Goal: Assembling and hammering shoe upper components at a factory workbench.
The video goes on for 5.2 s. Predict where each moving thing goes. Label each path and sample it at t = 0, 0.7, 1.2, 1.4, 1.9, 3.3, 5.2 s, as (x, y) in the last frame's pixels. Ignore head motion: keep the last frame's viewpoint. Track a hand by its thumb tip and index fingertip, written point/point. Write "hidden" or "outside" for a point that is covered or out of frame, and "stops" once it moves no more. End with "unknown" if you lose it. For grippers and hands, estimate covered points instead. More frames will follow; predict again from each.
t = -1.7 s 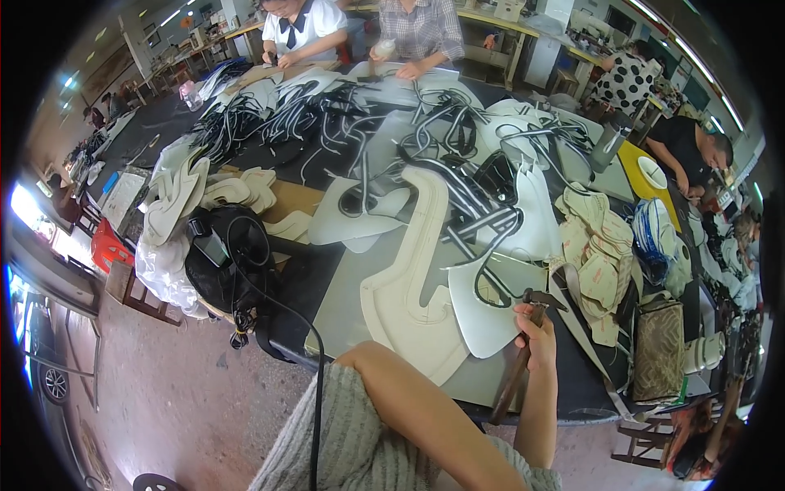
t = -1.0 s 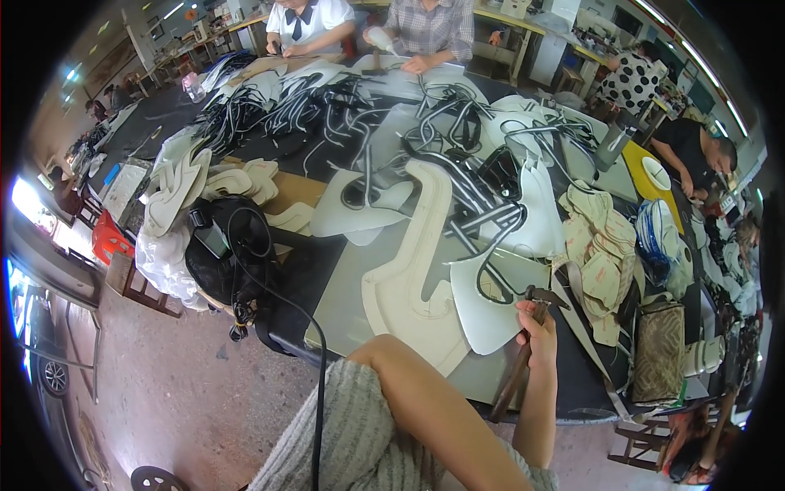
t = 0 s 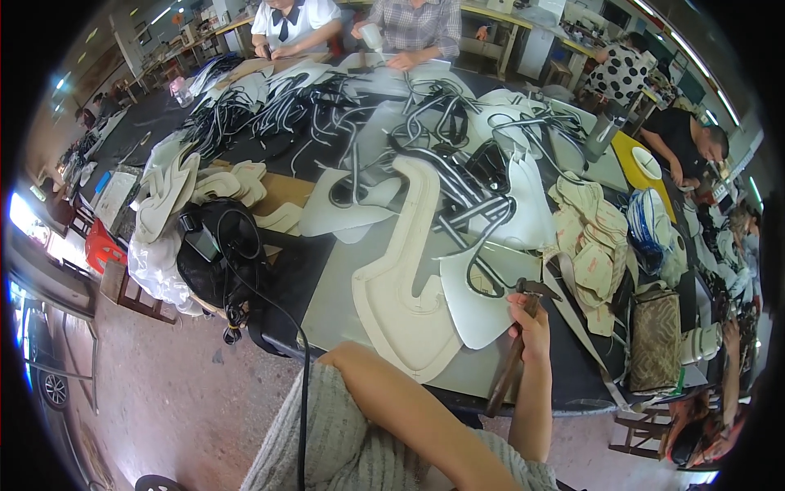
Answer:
wooden-handled hammer: (529, 315) (534, 315) (556, 311) (532, 307) (530, 310) (498, 295) (505, 286)
cream curved shoe template: (394, 276) (394, 276) (404, 281) (404, 280) (420, 290) stops
white shoe upper with striped trim: (472, 302) (480, 300) (514, 289) (466, 300) (448, 315) (436, 325) (428, 320)
left hand: outside outside (430, 365)/(434, 324) (454, 372)/(452, 324) (433, 293)/(440, 279) (404, 318)/(395, 274) (453, 361)/(464, 328)
right hand: (513, 305)/(512, 298) (520, 303)/(519, 297) (547, 302)/(552, 288) (517, 304)/(519, 290) (500, 314)/(500, 303) (486, 316)/(492, 307) (492, 299)/(495, 296)

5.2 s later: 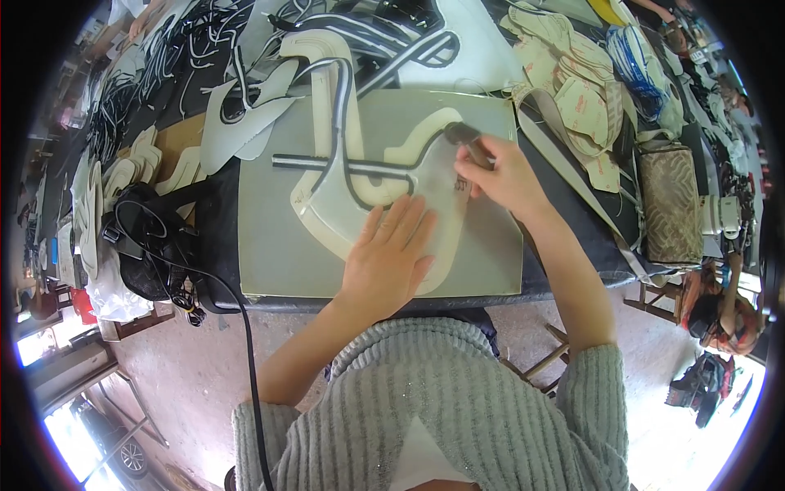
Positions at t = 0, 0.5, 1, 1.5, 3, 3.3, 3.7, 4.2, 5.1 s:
wooden-handled hammer: (471, 146) (455, 146) (447, 153) stops
cream curved shoe template: (356, 182) (343, 211) (341, 201) (339, 208) stops
white shoe upper with striped trim: (374, 221) (356, 246) (355, 248) (365, 254) stops
left hand: (428, 258)/(431, 213) (388, 302)/(399, 259) (395, 297)/(403, 251) (413, 272)/(409, 231) (331, 204)/(316, 173) (321, 210)/(313, 185) (308, 227)/(284, 208) (342, 260)/(289, 227) (302, 226)/(264, 200)
right hand: (457, 166)/(462, 161) (432, 194)/(454, 160) (430, 186)/(453, 144) (422, 198)/(452, 145) stops

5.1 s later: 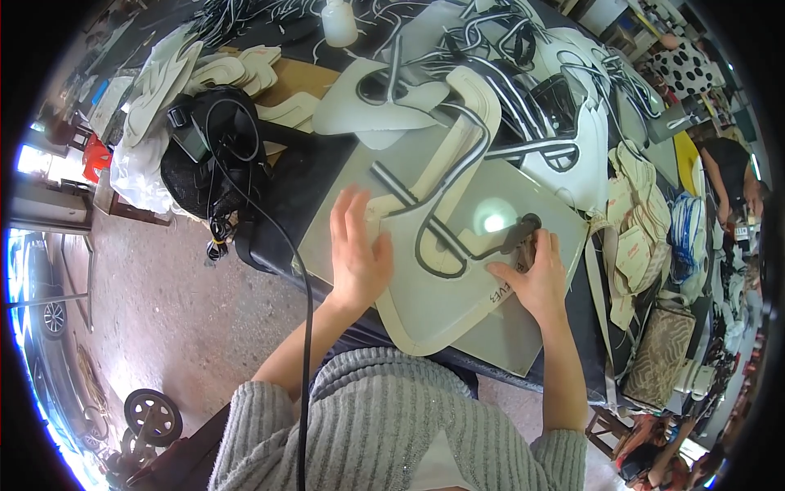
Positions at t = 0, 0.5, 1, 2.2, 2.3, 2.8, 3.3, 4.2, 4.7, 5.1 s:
wooden-handled hammer: (522, 238) (522, 239) (522, 231) (513, 239) (515, 239) (509, 240) (509, 238) (509, 241) (522, 260) (519, 256)
left hand: (378, 234)/(364, 193) (381, 233)/(375, 193) (435, 316)/(459, 275) (451, 259)/(460, 236) (458, 266)/(468, 239) (464, 273)/(473, 246) (469, 264)/(482, 245) (482, 267)/(492, 249) (485, 267)/(491, 256) (483, 267)/(490, 255)
right hand: (489, 266)/(530, 236) (489, 266)/(530, 237) (488, 259)/(530, 231) (498, 274)/(526, 246) (499, 274)/(525, 245) (496, 272)/(524, 246) (495, 272)/(522, 248) (501, 268)/(524, 246) (520, 268)/(533, 276) (519, 271)/(531, 278)

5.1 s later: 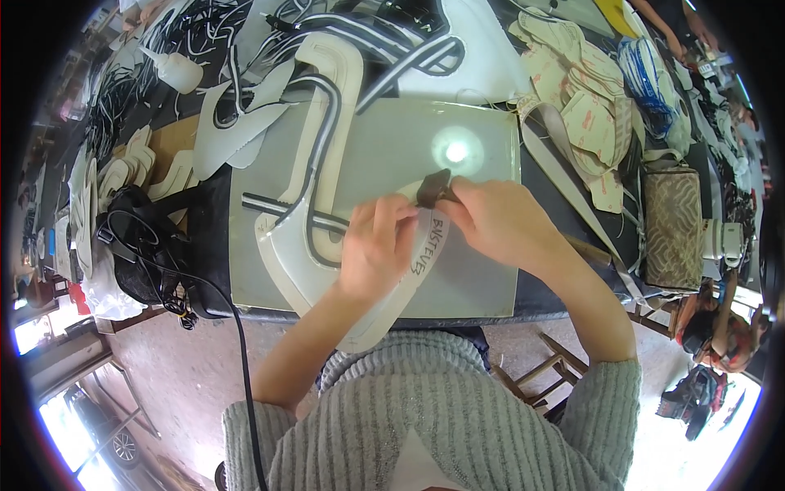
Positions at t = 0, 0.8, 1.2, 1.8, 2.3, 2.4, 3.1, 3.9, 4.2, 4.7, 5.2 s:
wooden-handled hammer: (439, 189) (439, 201) (441, 200) (438, 203) (427, 206) (431, 199) (424, 210) (423, 204) (422, 217) (416, 223) (410, 210)
left hand: (408, 218)/(403, 205) (403, 227)/(405, 212) (397, 230)/(391, 212) (397, 230)/(395, 214) (398, 234)/(401, 220) (400, 234)/(402, 221) (392, 241)/(395, 230) (388, 245)/(389, 231) (379, 246)/(375, 230) (371, 245)/(365, 222) (377, 252)/(380, 240)
right hand: (445, 207)/(467, 207) (442, 212)/(463, 212) (441, 217)/(459, 214) (434, 214)/(457, 216) (427, 216)/(453, 219) (429, 213)/(454, 217) (424, 220)/(448, 219) (421, 226)/(444, 226) (429, 233)/(435, 226) (422, 241)/(433, 233) (409, 234)/(432, 231)

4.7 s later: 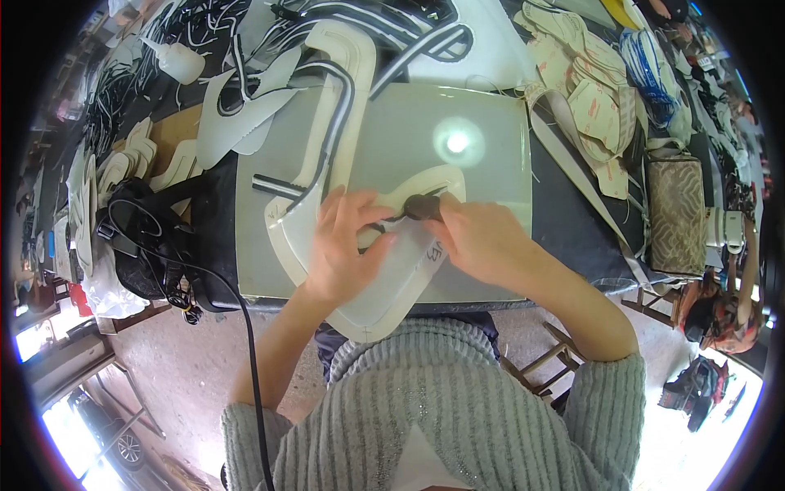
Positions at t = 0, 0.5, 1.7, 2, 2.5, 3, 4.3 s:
wooden-handled hammer: (428, 209) (423, 195) (413, 220) (408, 212) (412, 222) (422, 151) (485, 203)
cream curved shoe template: (335, 217) (335, 217) (335, 217) (335, 217) (335, 217) (338, 219) (403, 211)
white shoe upper with striped trim: (362, 266) (362, 266) (362, 266) (362, 266) (362, 266) (353, 266) (352, 229)
left hand: (383, 232)/(377, 207) (389, 238)/(393, 226) (379, 242)/(387, 233) (387, 238)/(384, 218) (383, 239)/(375, 207) (388, 328)/(390, 274) (371, 265)/(368, 228)
right hand: (435, 227)/(445, 219) (423, 219)/(445, 216) (418, 236)/(437, 230) (416, 232)/(434, 226) (421, 231)/(437, 223) (426, 168)/(443, 161) (477, 228)/(480, 220)

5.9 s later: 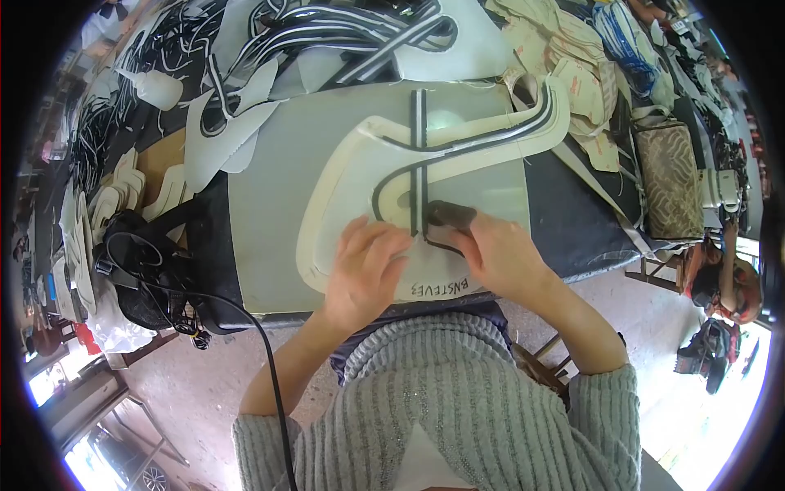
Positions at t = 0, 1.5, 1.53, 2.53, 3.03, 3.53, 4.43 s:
wooden-handled hammer: (455, 218) (429, 241) (429, 241) (430, 253) (484, 243) (487, 237) (466, 241)
cream curved shoe template: (405, 185) (405, 185) (405, 185) (405, 188) (413, 192) (429, 179) (429, 180)
white shoe upper with striped trim: (356, 204) (356, 204) (356, 204) (359, 206) (367, 207) (385, 203) (386, 201)
left hand: (400, 259)/(401, 232) (404, 259)/(405, 252) (404, 260)/(405, 253) (393, 259)/(393, 249) (402, 257)/(409, 232) (427, 251)/(442, 234) (416, 241)/(433, 215)
right hand: (455, 233)/(472, 232) (438, 250)/(458, 244) (438, 251)/(459, 244) (439, 267)/(460, 262) (480, 264)/(490, 261) (485, 252)/(500, 250) (467, 256)/(486, 256)

